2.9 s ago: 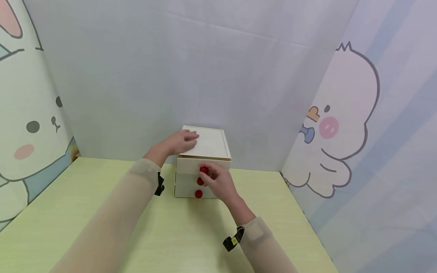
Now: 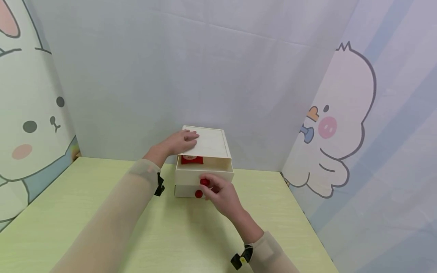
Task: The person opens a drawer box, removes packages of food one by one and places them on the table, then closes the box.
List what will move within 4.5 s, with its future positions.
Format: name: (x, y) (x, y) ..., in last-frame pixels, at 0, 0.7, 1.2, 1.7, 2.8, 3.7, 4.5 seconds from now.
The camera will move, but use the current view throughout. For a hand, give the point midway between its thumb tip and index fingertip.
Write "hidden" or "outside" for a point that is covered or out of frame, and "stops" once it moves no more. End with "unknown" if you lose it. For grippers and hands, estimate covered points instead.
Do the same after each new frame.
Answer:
white drawer with red knob: (204, 172) (204, 174) (204, 175) (204, 176) (204, 178) stops
right hand: (198, 185) (198, 189) (198, 191) (198, 192) (199, 199) (199, 204) (198, 207)

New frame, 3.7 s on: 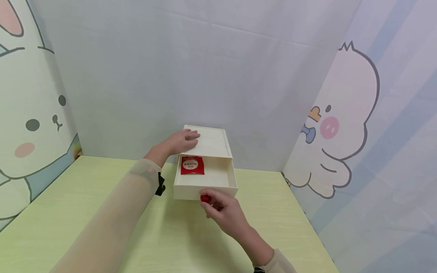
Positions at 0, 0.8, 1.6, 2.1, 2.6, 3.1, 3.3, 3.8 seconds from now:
right hand: (199, 203) (199, 207) (199, 211) (200, 214) (200, 216) (200, 219) (203, 217) (206, 172)

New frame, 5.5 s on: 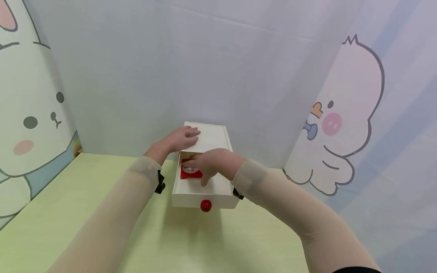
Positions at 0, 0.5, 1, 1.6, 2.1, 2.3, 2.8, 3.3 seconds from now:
red food packet: (192, 169) (202, 176) (202, 174) (205, 171) (219, 158) (225, 152) (241, 139) (255, 143)
right hand: (191, 177) (198, 184) (199, 180) (207, 173) (223, 158) (228, 152) (246, 139) (260, 144)

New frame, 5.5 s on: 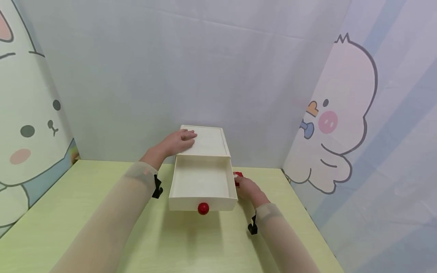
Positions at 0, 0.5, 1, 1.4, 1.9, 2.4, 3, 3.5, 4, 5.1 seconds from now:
right hand: (233, 187) (233, 184) (238, 181) (235, 178) (233, 174) (217, 199) (201, 216) (196, 216) (196, 215) (196, 207)

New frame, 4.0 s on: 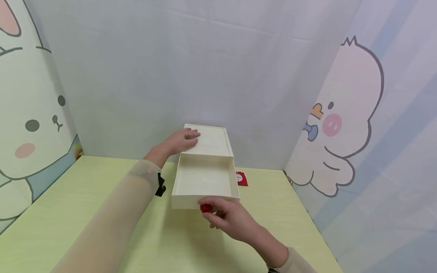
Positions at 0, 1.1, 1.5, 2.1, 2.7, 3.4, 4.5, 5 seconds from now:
white drawer with red knob: (206, 184) (205, 181) (205, 179) (206, 178) (205, 176) (206, 174) stops
right hand: (200, 214) (200, 207) (200, 204) (200, 200) (200, 197) (200, 194) (200, 189) (200, 187)

